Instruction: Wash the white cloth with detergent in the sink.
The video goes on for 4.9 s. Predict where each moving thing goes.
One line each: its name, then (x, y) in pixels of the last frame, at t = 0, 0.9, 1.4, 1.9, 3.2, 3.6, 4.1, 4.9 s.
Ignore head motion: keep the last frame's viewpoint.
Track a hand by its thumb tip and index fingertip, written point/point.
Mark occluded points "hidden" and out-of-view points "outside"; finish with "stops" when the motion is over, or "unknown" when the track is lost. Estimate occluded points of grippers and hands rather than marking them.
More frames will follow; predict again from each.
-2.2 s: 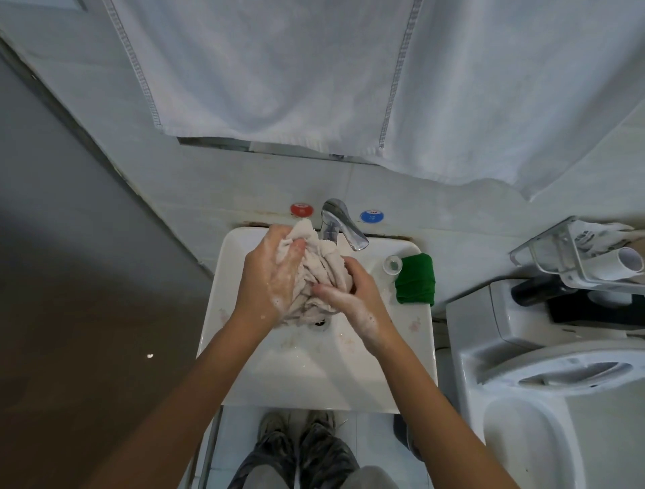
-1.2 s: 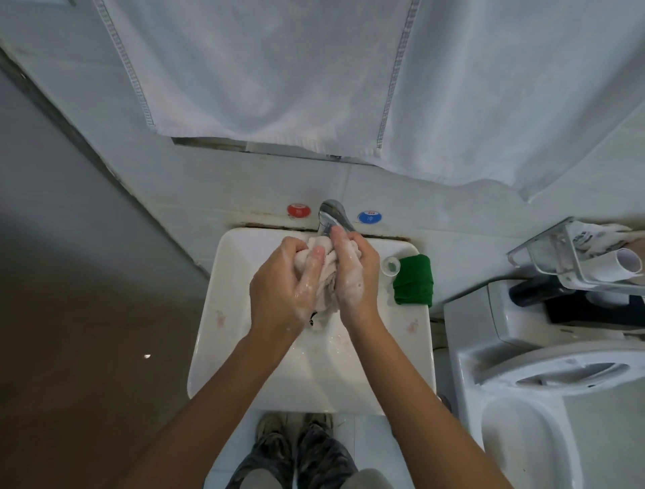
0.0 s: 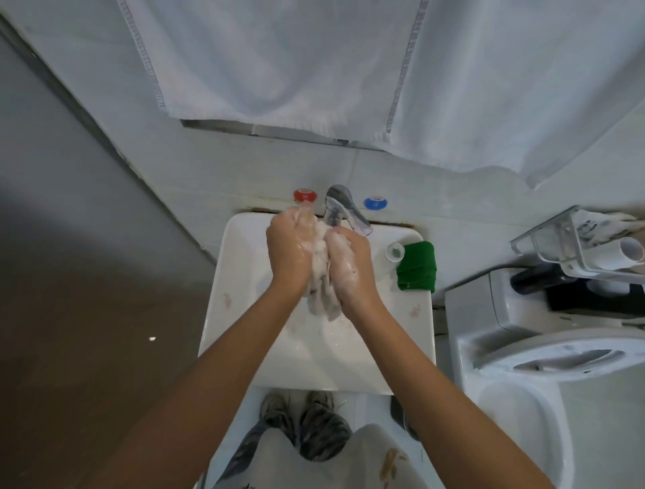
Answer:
white cloth: (321, 267) (328, 252) (322, 267) (297, 283) (321, 278) (326, 278) (328, 283) (316, 266)
left hand: (305, 201)/(312, 229) (310, 210)/(320, 237) (308, 210)/(312, 240) (292, 209)/(282, 241) (329, 283)/(312, 276) (339, 277)/(322, 272) (325, 253)/(325, 268) (320, 260)/(311, 253)
right hand: (327, 242)/(332, 251) (325, 219)/(323, 228) (324, 237)/(330, 249) (295, 256)/(304, 262) (347, 211)/(348, 214) (343, 255)/(344, 254) (333, 257)/(322, 268) (324, 254)/(323, 250)

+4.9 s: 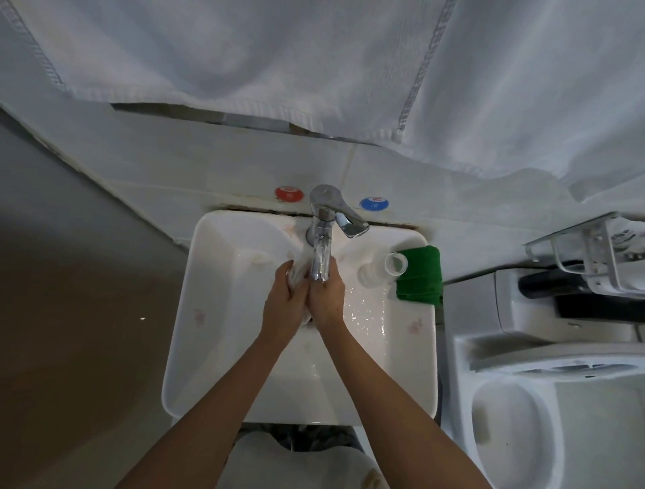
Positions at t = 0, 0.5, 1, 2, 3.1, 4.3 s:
white cloth: (301, 280) (322, 326) (324, 294) (315, 286) (311, 328) (311, 321)
left hand: (306, 275)/(296, 263) (324, 271)/(324, 294) (326, 277)/(315, 261) (327, 276)/(309, 277) (312, 277)/(313, 295) (303, 282)/(305, 296)
right hand: (312, 265)/(311, 259) (333, 270)/(331, 293) (324, 275)/(336, 262) (336, 274)/(325, 281) (323, 280)/(314, 297) (315, 285)/(305, 295)

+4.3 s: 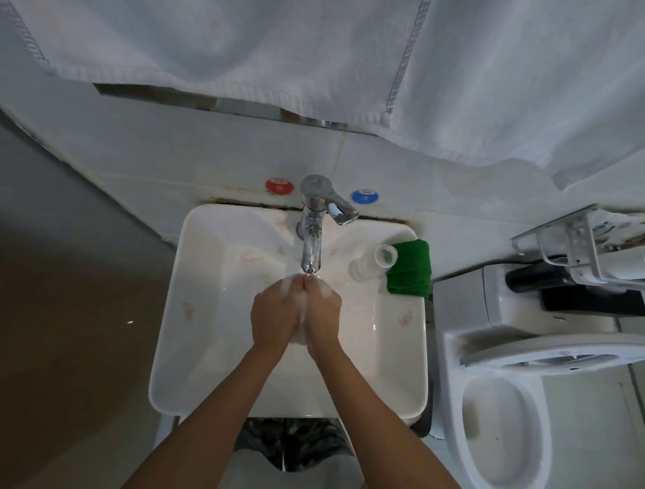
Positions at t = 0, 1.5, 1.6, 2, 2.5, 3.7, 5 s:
white cloth: (301, 313) (299, 297) (299, 295) (294, 280) (312, 297) stops
left hand: (294, 274)/(296, 289) (305, 300)/(291, 277) (304, 304)/(293, 272) (299, 262)/(297, 272) (311, 270)/(305, 288) (302, 293)/(307, 282) (294, 272)/(301, 293)
right hand: (305, 277)/(296, 287) (312, 280)/(309, 287) (307, 276)/(313, 274) (296, 267)/(294, 274) (313, 278)/(306, 285) (314, 272)/(326, 272) (317, 282)/(311, 296)

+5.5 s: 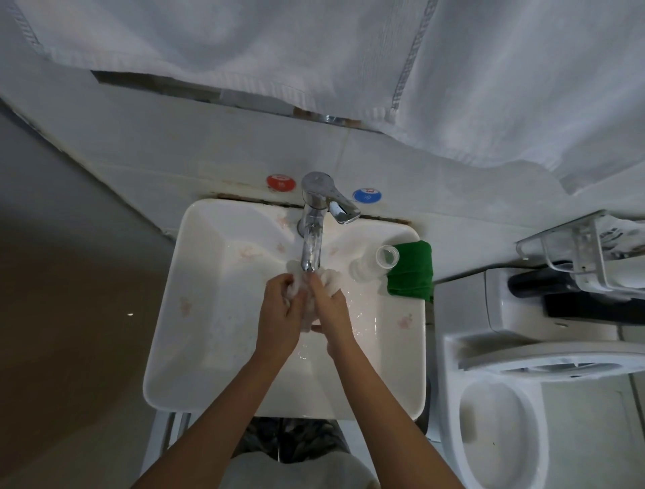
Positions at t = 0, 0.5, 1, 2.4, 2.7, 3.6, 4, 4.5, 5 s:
left hand: (304, 285)/(297, 279) (299, 284)/(289, 270) (308, 278)/(302, 274) (289, 267)/(291, 262) (309, 279)/(296, 268) (297, 266)/(284, 257) (299, 264)/(301, 281) (291, 258)/(295, 279) (305, 274)/(296, 254)
right hand: (304, 269)/(301, 282) (320, 283)/(309, 289) (316, 274)/(310, 271) (335, 266)/(322, 268) (333, 258)/(330, 261) (325, 265)/(313, 271) (305, 271)/(296, 280) (308, 265)/(310, 270) (330, 262)/(324, 263)

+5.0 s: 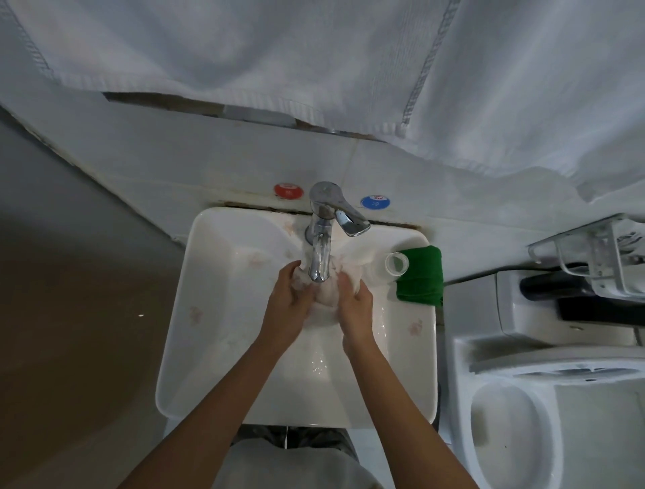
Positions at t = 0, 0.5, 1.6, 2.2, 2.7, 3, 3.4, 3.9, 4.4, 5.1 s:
white cloth: (324, 292) (316, 297) (323, 289) (324, 293) (320, 300) (321, 298) (315, 298) (327, 303) (316, 303) (310, 295)
left hand: (314, 283)/(304, 263) (311, 276)/(286, 257) (328, 303)/(297, 260) (329, 291)/(302, 266) (312, 281)/(315, 296) (311, 280)/(312, 296) (316, 291)/(301, 273) (311, 281)/(312, 283) (314, 296)/(302, 270) (311, 278)/(305, 288)
right hand: (339, 271)/(332, 270) (318, 277)/(320, 269) (337, 267)/(336, 261) (334, 269)/(333, 262) (325, 281)/(312, 300) (329, 280)/(320, 294) (312, 287)/(309, 300) (326, 311)/(325, 295) (318, 305)/(334, 278) (322, 284)/(311, 289)

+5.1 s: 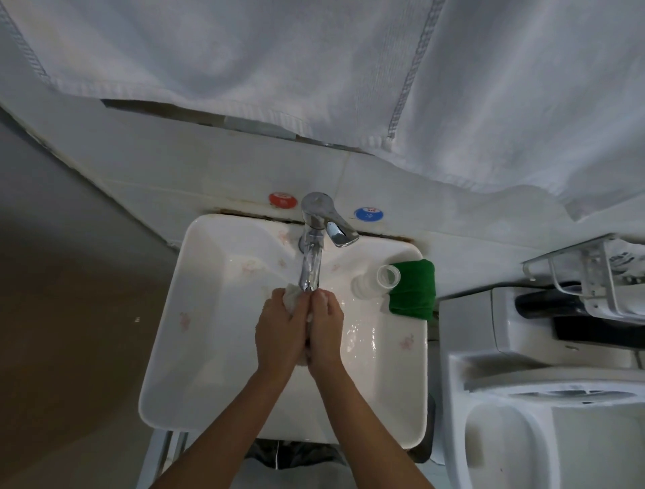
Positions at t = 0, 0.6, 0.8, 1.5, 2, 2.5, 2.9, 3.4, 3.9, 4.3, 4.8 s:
white cloth: (300, 305) (305, 312) (305, 310) (304, 314) (308, 319) (304, 318) (304, 317) (312, 314) (303, 309) (308, 314) (303, 314)
left hand: (301, 287)/(296, 297) (289, 276)/(294, 292) (307, 283)/(293, 281) (308, 281)/(302, 298) (305, 289)/(296, 276) (298, 293)/(302, 307) (301, 279)/(294, 297) (309, 287)/(316, 282) (293, 308)/(287, 268) (304, 304)/(299, 285) (314, 302)/(305, 290)
right hand: (313, 294)/(301, 298) (311, 285)/(311, 286) (302, 285)/(311, 283) (314, 282)/(313, 289) (315, 285)/(312, 291) (314, 294)/(302, 304) (314, 285)/(310, 282) (314, 323)/(310, 303) (299, 302)/(317, 285) (315, 321)/(314, 305) (307, 291)/(304, 306)

